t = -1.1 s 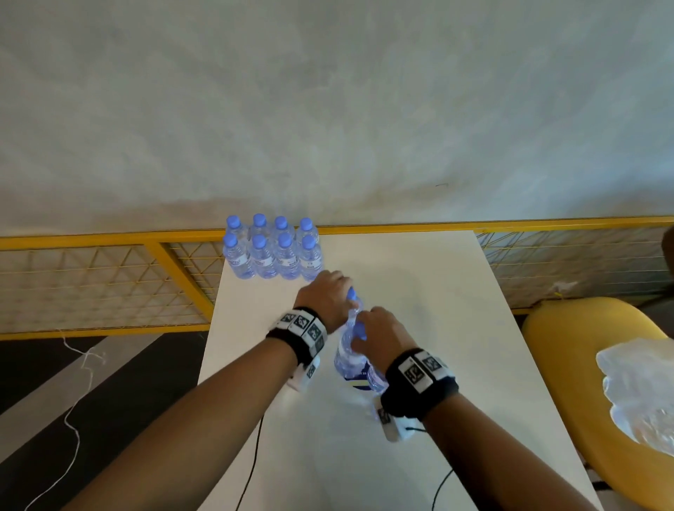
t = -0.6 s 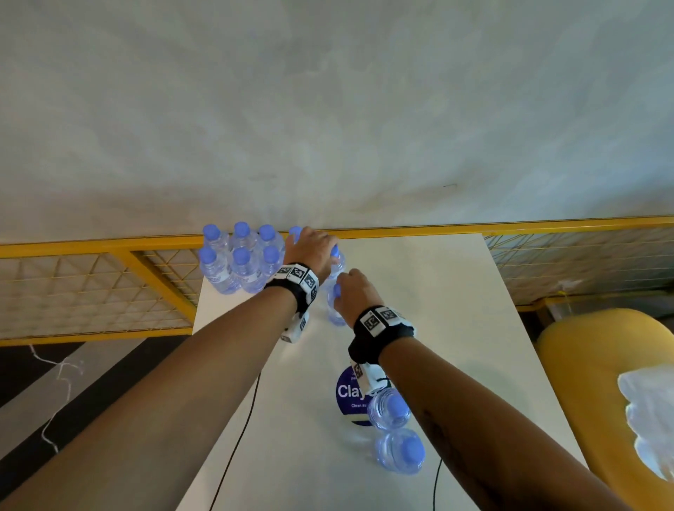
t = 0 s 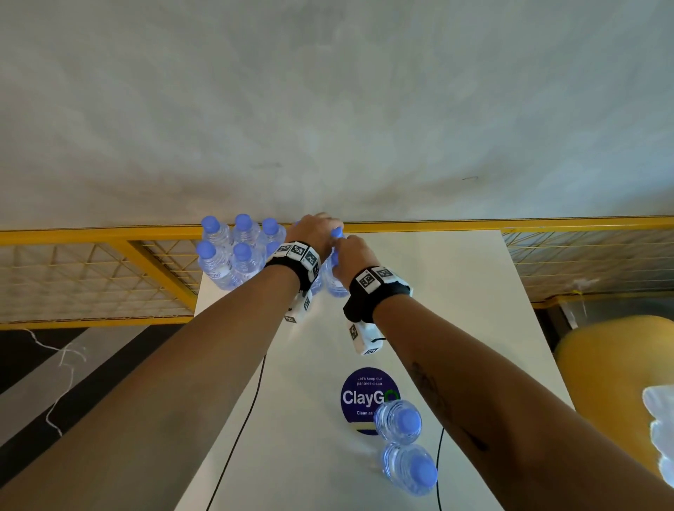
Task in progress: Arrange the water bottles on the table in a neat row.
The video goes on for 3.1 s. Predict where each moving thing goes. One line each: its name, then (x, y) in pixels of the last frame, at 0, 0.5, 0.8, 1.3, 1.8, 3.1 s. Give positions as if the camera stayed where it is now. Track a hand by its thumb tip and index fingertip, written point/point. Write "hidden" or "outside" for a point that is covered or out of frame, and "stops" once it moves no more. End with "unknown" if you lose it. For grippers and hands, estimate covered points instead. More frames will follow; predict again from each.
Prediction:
small water bottle with blue cap: (398, 421) (398, 421) (398, 421) (398, 421) (405, 421) (362, 255)
small water bottle with blue cap: (410, 468) (410, 468) (410, 468) (410, 468) (402, 468) (386, 336)
left hand: (331, 240)/(334, 240) (330, 244)/(331, 241) (330, 237)/(337, 227) (406, 401)/(414, 383) (398, 428)/(411, 412) (360, 252)/(362, 231)
right hand: (339, 258)/(337, 251) (336, 257)/(333, 250) (334, 264)/(335, 251) (417, 447)/(412, 419) (410, 489)/(405, 463) (396, 339)/(392, 320)

